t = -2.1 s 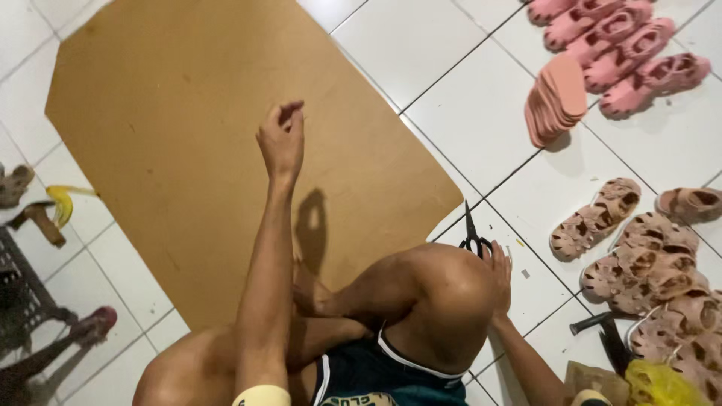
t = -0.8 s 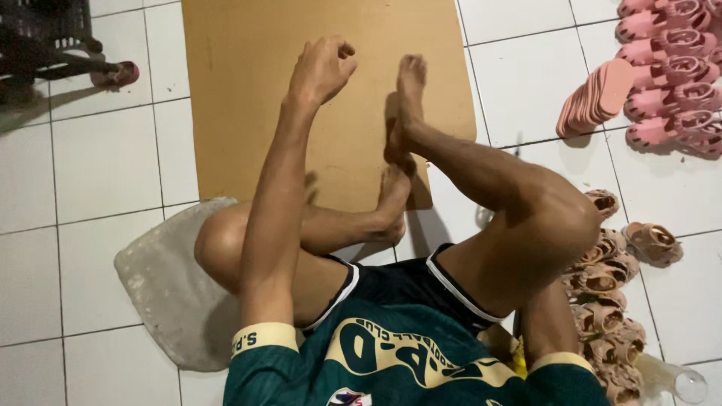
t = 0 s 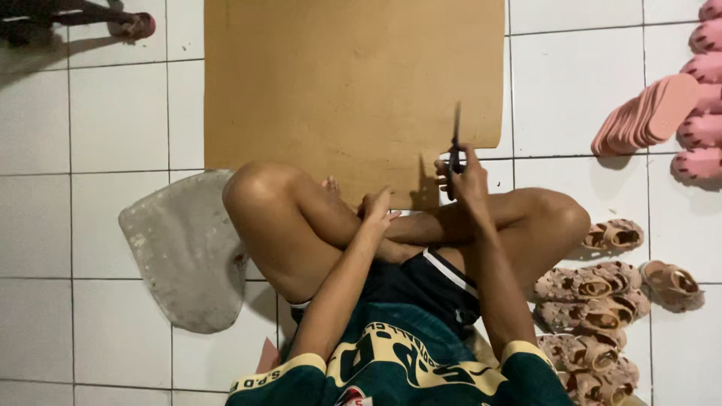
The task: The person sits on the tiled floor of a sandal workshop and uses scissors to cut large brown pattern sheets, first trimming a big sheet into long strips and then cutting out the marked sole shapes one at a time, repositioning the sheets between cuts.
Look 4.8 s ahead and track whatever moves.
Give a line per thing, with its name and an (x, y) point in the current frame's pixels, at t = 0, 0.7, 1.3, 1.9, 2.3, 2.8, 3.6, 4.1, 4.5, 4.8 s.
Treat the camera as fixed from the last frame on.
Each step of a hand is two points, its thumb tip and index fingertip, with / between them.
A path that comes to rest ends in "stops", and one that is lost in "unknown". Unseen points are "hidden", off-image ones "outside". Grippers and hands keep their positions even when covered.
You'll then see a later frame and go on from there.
black scissors: (455, 156) (451, 130) (475, 133) (470, 80) (492, 88) (459, 114) (423, 148) (398, 202) (394, 175) (394, 179)
large brown pattern sheet: (353, 62) (353, 62) outside outside outside outside outside outside outside outside
left hand: (397, 177)/(393, 183) (389, 166)/(386, 166) (392, 171)/(391, 170) (363, 156)/(377, 148) (381, 140)/(387, 135) (371, 128)/(369, 128) (377, 134)/(379, 134) (377, 133)/(376, 129) (378, 135)/(381, 132) (379, 139)/(380, 135)
right hand: (436, 158)/(452, 146) (430, 128)/(446, 118) (458, 128)/(480, 128) (453, 97)/(474, 78) (469, 88)/(496, 78) (446, 105)/(466, 100) (405, 146)/(413, 141) (391, 195)/(389, 207) (385, 162)/(384, 170) (383, 167)/(386, 182)

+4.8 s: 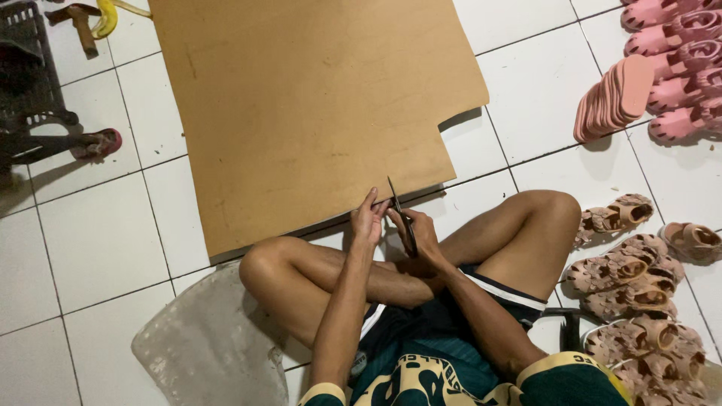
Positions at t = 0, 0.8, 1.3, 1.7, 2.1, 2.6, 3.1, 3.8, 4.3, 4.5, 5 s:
black scissors: (402, 218) (400, 209) (394, 211) (393, 210) (391, 205) (392, 208) (392, 201) (384, 180) (382, 169) (382, 169) (382, 156)
large brown pattern sheet: (314, 73) (312, 67) (310, 65) (314, 75) (313, 75) (317, 80) (314, 79) (306, 61) (305, 52) (305, 50) (301, 45)
left hand: (375, 183)/(373, 179) (374, 183)/(371, 179) (371, 192)/(371, 193) (369, 193)/(368, 194) stops
right hand: (388, 210)/(394, 222) (388, 197)/(393, 214) (382, 200)/(383, 211) (383, 192)/(379, 215) (378, 189)/(379, 208) (376, 195)/(381, 205) (385, 184)/(383, 211) (365, 162)/(367, 176) (361, 144)/(362, 162) (360, 147)/(364, 163) (360, 139)/(365, 156)

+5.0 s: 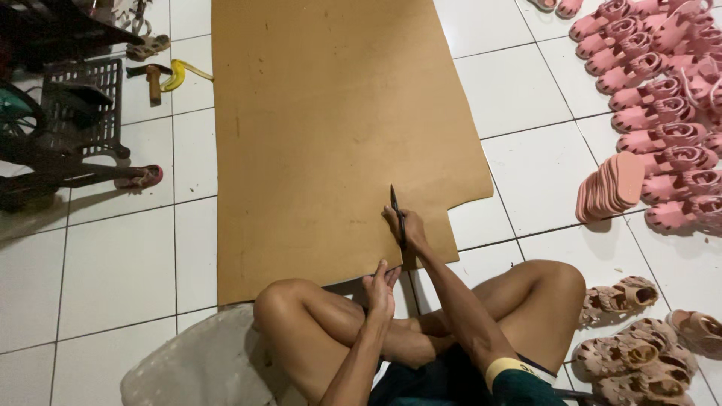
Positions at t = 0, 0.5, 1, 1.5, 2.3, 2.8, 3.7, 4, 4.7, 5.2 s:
black scissors: (398, 218) (416, 257) (425, 266) (430, 276) (402, 241) (400, 224) (395, 213) (396, 208) (392, 197) (389, 178)
large brown pattern sheet: (338, 118) (344, 127) (344, 126) (343, 118) (346, 129) stops
left hand: (383, 256)/(381, 252) (411, 282)/(416, 279) (418, 244)/(391, 225) (415, 253)/(387, 225) (396, 248)/(396, 225) (393, 253)/(392, 232) (386, 268)/(382, 247) (396, 263)/(388, 240) (383, 258)/(379, 234) (382, 267)/(378, 240)
right hand: (381, 201)/(382, 217) (410, 240)/(399, 255) (427, 238)/(412, 255) (419, 254)/(429, 249) (392, 219)/(383, 239) (388, 206)/(386, 221) (382, 198)/(381, 211) (382, 190)/(381, 203) (378, 179)/(381, 194) (373, 159)/(381, 183)

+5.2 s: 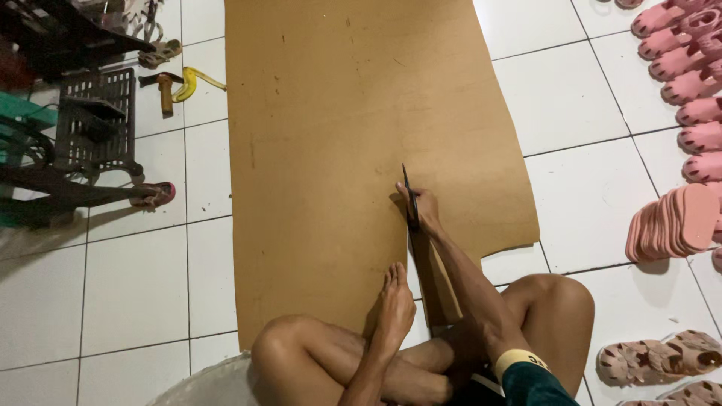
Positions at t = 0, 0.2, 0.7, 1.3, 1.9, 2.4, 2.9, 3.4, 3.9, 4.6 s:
black scissors: (410, 198) (408, 187) (406, 175) (448, 286) (433, 316) (475, 301) (440, 180) (442, 171) (439, 184) (445, 200)
large brown pattern sheet: (367, 141) (367, 141) (366, 134) (364, 141) (360, 130) (360, 130) (360, 130) (360, 130) (360, 98) (350, 86)
left hand: (399, 295)/(397, 264) (399, 295)/(396, 266) (400, 288)/(393, 263) (425, 283)/(408, 256) (284, 372)/(289, 347) outside (379, 185)/(382, 180) (400, 164)/(399, 165) (417, 197)/(434, 187) (423, 205)/(431, 197)
right hand: (393, 178)/(402, 202) (390, 167)/(399, 182) (388, 154)/(393, 169) (449, 274)/(431, 275) (435, 310)/(415, 306) (470, 298)/(458, 302) (434, 159)/(427, 178) (415, 165)/(438, 163) (428, 171)/(436, 181) (428, 189)/(440, 204)

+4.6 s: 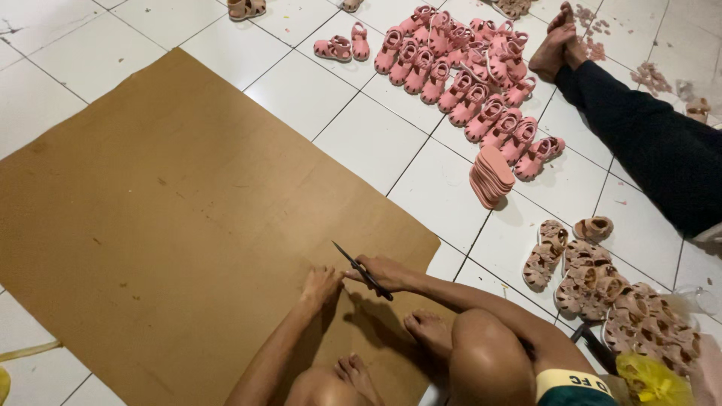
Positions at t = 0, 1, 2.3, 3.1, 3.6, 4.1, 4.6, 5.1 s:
black scissors: (362, 270) (362, 296) (351, 281) (353, 265) (359, 269) (339, 280) (325, 275) (322, 274)
large brown pattern sheet: (203, 237) (222, 236) (241, 256) (232, 250) (230, 251) (243, 264) stops
left hand: (342, 280)/(342, 269) (335, 289)/(334, 285) (335, 294)/(336, 272) (345, 287)/(342, 270) (343, 296)/(341, 275) (334, 298)/(332, 287) (333, 307)/(333, 294) (331, 310)/(332, 294)
right hand: (346, 274)/(359, 273) (349, 292)/(361, 304) (341, 288)/(347, 286) (345, 272)/(351, 269) (349, 271)/(356, 276) (335, 281)/(337, 286) (319, 272)/(326, 283) (314, 266)/(319, 280)

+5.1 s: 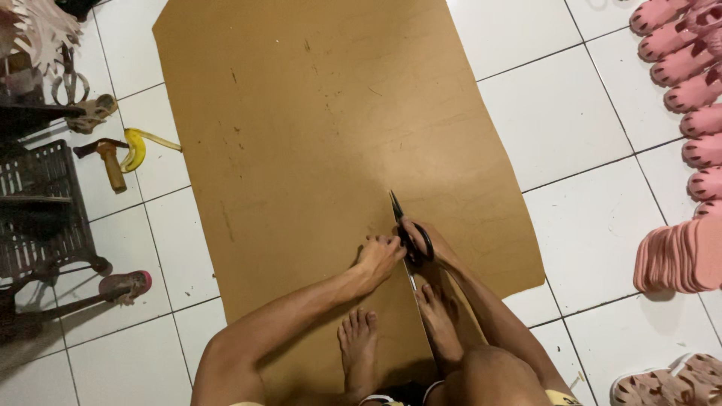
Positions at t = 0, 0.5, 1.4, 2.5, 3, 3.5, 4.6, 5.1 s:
black scissors: (404, 227) (400, 221) (394, 211) (393, 192) (393, 188) (391, 197) (397, 187) (389, 186)
large brown pattern sheet: (344, 171) (343, 170) (344, 170) (342, 158) (337, 142) (337, 144) (330, 154) (340, 155)
left hand: (391, 263)/(401, 248) (393, 254)/(397, 250) (394, 264)/(400, 260) (402, 263)/(401, 235) (382, 244)/(381, 246) (358, 242)/(356, 239) (375, 258)/(364, 255) (380, 243)/(378, 244)
right hand: (402, 215)/(398, 229) (391, 212)/(393, 222) (382, 204)/(389, 219) (387, 182)/(390, 203) (386, 174)/(389, 193) (384, 182)/(379, 202) (387, 180)/(386, 190) (377, 177)/(378, 185)

